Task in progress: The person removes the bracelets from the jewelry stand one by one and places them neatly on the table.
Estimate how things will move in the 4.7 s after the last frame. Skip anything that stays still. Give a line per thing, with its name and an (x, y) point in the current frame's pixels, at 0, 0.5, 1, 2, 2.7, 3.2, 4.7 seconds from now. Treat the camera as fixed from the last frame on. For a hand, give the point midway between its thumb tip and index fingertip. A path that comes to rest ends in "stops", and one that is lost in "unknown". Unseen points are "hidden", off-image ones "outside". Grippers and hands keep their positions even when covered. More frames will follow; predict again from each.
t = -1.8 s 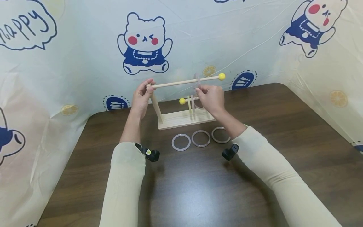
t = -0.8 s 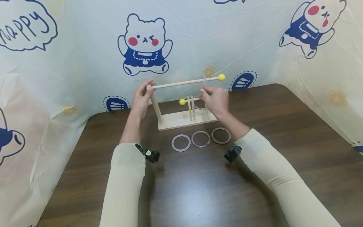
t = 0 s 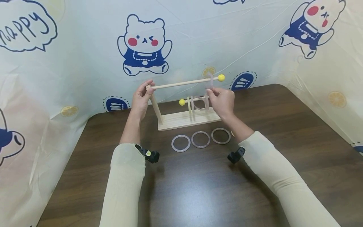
translucent lilac bracelet: (210, 83) (218, 82) (221, 83) (226, 87) (232, 91) (236, 99) (257, 123)
right hand: (202, 89) (209, 88) (213, 85) (223, 88) (230, 94) (236, 101) (258, 122)

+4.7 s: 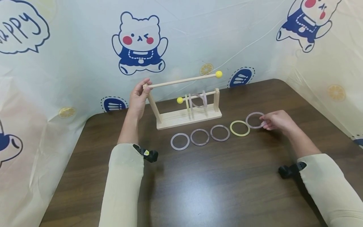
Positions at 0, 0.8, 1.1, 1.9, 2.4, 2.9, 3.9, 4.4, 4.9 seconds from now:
translucent lilac bracelet: (256, 120) (260, 124) stops
right hand: (257, 118) (264, 125) (263, 126) (265, 126) (264, 117) (252, 109) (228, 102) (219, 106) (209, 106)

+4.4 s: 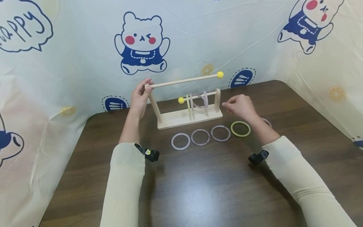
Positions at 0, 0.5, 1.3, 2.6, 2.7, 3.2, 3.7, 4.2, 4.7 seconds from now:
right hand: (220, 106) (211, 107) (193, 111) (183, 109) (184, 110) (186, 103) (187, 104) (186, 107) (183, 105)

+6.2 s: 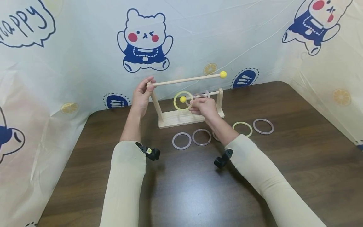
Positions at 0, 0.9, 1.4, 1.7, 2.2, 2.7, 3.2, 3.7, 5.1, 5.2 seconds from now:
yellow bracelet: (183, 101) (180, 106) (181, 110) (181, 114) (180, 122) (180, 131) (182, 142) (183, 151) (183, 163) (183, 163)
right hand: (185, 103) (183, 107) (184, 109) (184, 112) (182, 118) (182, 125) (181, 135) (180, 143) (181, 155) (181, 155)

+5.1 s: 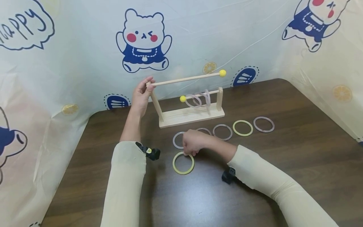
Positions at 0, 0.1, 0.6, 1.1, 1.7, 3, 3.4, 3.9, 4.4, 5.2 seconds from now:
right hand: (182, 155) (182, 155) (182, 155) (182, 152) (185, 122) (194, 102) (193, 104) stops

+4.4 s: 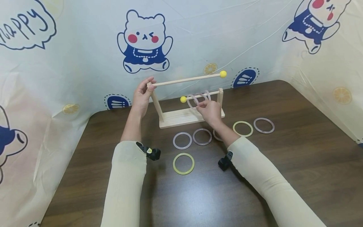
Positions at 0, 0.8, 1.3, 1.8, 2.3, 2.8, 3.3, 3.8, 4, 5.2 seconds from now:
translucent lilac bracelet: (193, 102) (193, 101) (191, 100) (188, 101) (185, 101) (183, 101) (183, 102) (184, 106) (185, 107) (186, 120)
right hand: (192, 106) (191, 105) (189, 104) (186, 104) (184, 105) (183, 105) (183, 106) (186, 106) (187, 106) (188, 116)

